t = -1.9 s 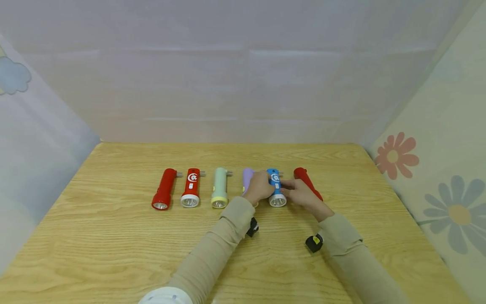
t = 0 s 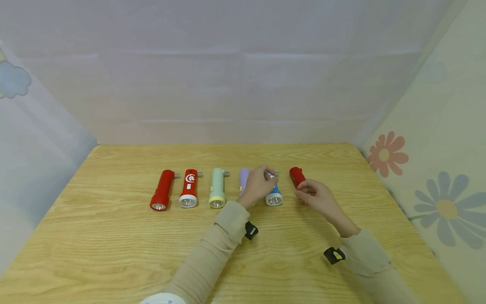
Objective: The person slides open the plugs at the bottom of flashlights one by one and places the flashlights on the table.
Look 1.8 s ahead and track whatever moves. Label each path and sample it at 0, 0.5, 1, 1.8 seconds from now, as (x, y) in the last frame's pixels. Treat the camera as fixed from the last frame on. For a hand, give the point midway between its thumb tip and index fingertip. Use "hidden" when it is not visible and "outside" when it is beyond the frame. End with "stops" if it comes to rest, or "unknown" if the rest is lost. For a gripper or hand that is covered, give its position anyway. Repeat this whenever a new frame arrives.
left hand: (282, 177) (290, 178) (301, 178) (302, 166)
right hand: (302, 193) (311, 201) (314, 200) (322, 195)

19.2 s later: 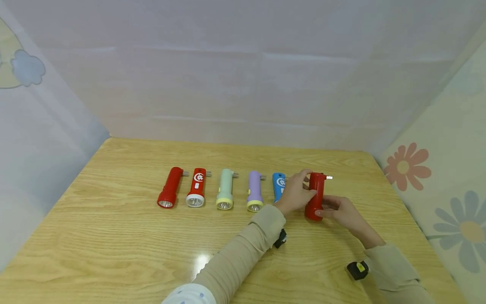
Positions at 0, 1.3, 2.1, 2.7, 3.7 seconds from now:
left hand: (320, 182) (313, 186) (313, 195) stops

